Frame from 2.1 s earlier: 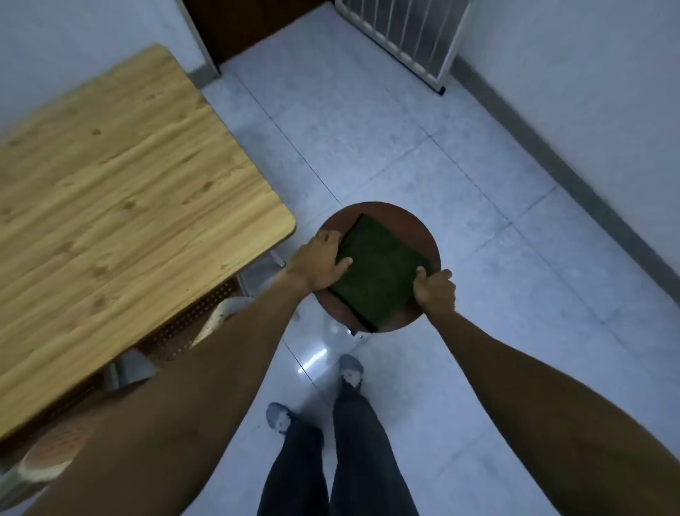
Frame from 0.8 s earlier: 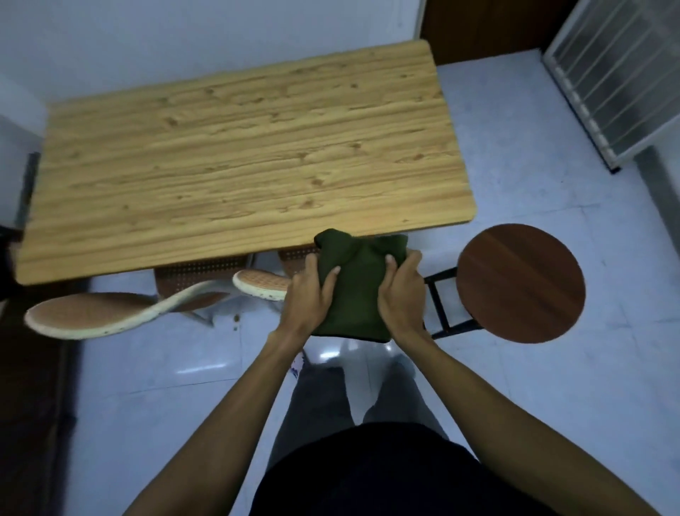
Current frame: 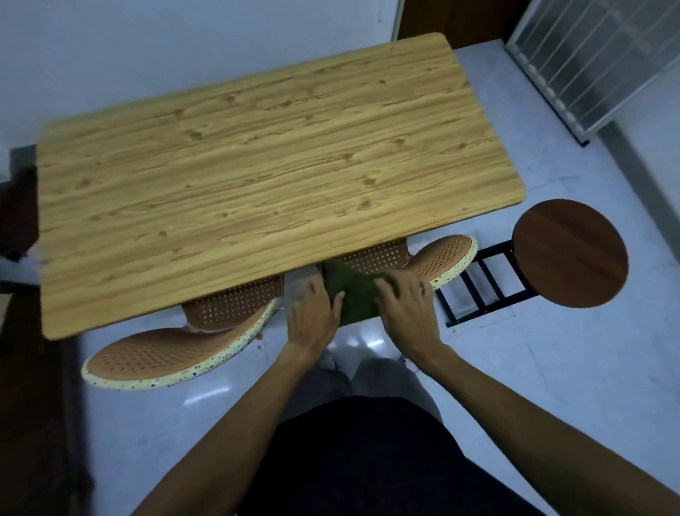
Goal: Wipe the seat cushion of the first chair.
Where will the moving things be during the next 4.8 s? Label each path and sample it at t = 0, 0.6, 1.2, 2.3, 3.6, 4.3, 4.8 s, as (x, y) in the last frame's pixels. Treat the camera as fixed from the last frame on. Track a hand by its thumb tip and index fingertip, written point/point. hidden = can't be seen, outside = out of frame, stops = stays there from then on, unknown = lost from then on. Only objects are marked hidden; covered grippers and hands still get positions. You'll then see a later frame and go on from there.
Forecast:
dark green rag: (353, 291) (329, 282) (359, 291) (330, 293) (449, 235) (416, 278) (442, 246)
left hand: (340, 289)/(319, 286) (291, 269)/(282, 251) (293, 266)/(281, 255) (293, 267)/(282, 251) (356, 286)/(339, 274) (357, 280)/(341, 274) (356, 280)/(336, 268)
right hand: (382, 300)/(383, 279) (318, 308)/(308, 280) (400, 315)/(369, 281) (343, 309)/(323, 276) (454, 227)/(452, 232) (391, 292)/(408, 275) (447, 238)/(448, 240)

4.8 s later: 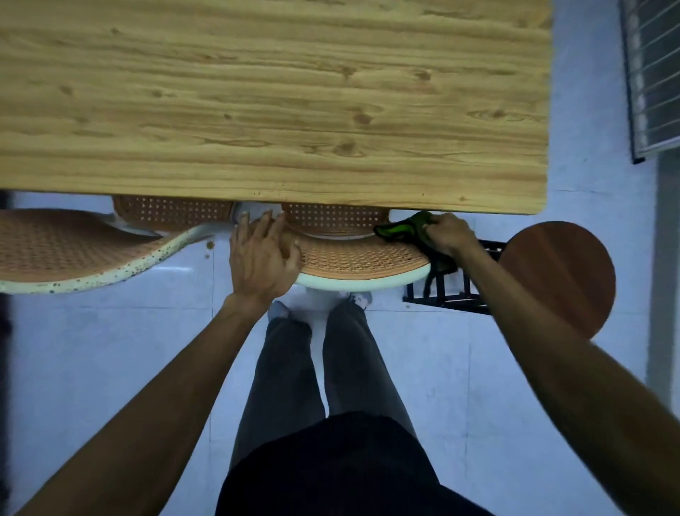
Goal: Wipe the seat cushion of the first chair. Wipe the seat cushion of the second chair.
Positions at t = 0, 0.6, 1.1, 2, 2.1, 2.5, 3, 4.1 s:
dark green rag: (416, 235) (356, 263) (368, 239) (361, 273) (362, 274) (360, 266) (191, 294) outside
left hand: (292, 245)/(277, 219) (290, 238)/(274, 216) (292, 233)/(275, 214) (349, 248)/(308, 263) (351, 251)/(323, 252) (319, 233)/(306, 225) (115, 253)/(115, 248) outside
right hand: (425, 229)/(427, 230) (330, 261)/(323, 248) (337, 242)/(354, 239) (416, 252)/(458, 248) (408, 256)/(433, 253) (426, 245)/(430, 242) (250, 249)/(260, 246) outside

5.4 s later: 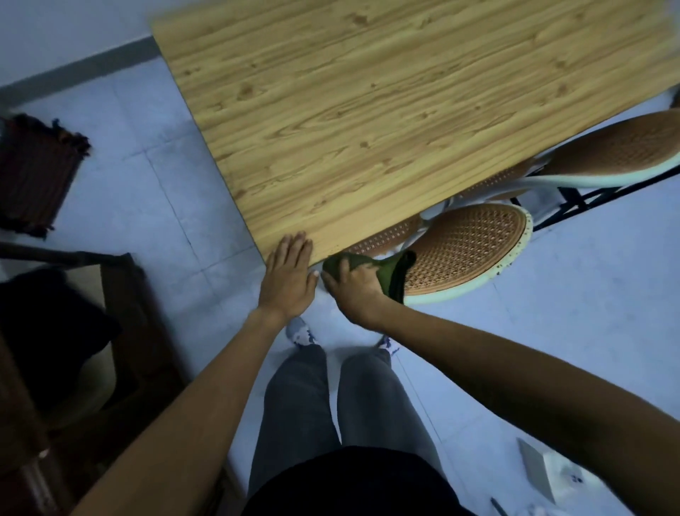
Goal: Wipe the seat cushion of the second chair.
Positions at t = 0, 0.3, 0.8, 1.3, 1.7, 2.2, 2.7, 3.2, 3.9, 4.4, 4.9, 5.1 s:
dark green rag: (374, 273) (445, 277) (376, 274) (408, 285) (441, 278) (496, 241) (481, 206) (496, 250) (413, 261) (476, 235) (470, 270) (468, 271)
left hand: (316, 269)/(307, 239) (319, 274)/(307, 240) (297, 274)/(307, 237) (296, 281)/(306, 242) (392, 286)/(364, 252) (431, 271)/(381, 255) (406, 273)/(367, 263) (411, 272)/(368, 265) (406, 254)/(364, 253) (397, 261)/(368, 258) (430, 248)/(407, 277) (461, 237)/(428, 260)
right hand: (343, 291)/(324, 265) (450, 311)/(420, 283) (339, 286)/(335, 266) (386, 309)/(393, 275) (419, 282)/(450, 277) (486, 240)/(504, 220) (480, 199)/(483, 210) (472, 283)/(486, 258) (404, 269)/(390, 265) (464, 242)/(448, 235) (483, 288)/(471, 262) (522, 265)/(529, 263)

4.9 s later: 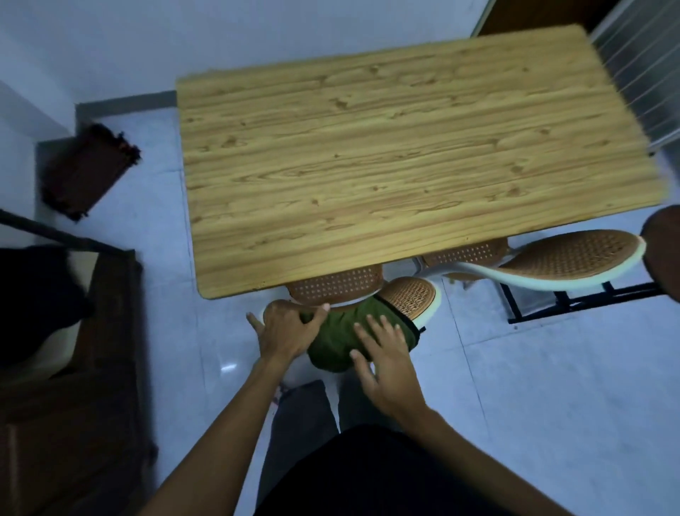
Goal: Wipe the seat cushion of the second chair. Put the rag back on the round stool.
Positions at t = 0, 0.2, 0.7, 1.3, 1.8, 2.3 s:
dark green rag: (358, 332) (360, 333) (362, 344) (519, 345) outside outside
left hand: (325, 302)/(310, 325) (355, 299)/(334, 315) (373, 301)/(365, 308) (521, 290)/(506, 287) outside outside
right hand: (354, 351)/(357, 324) (402, 339)/(426, 342) (401, 349)/(381, 344) (590, 358)/(585, 360) outside outside

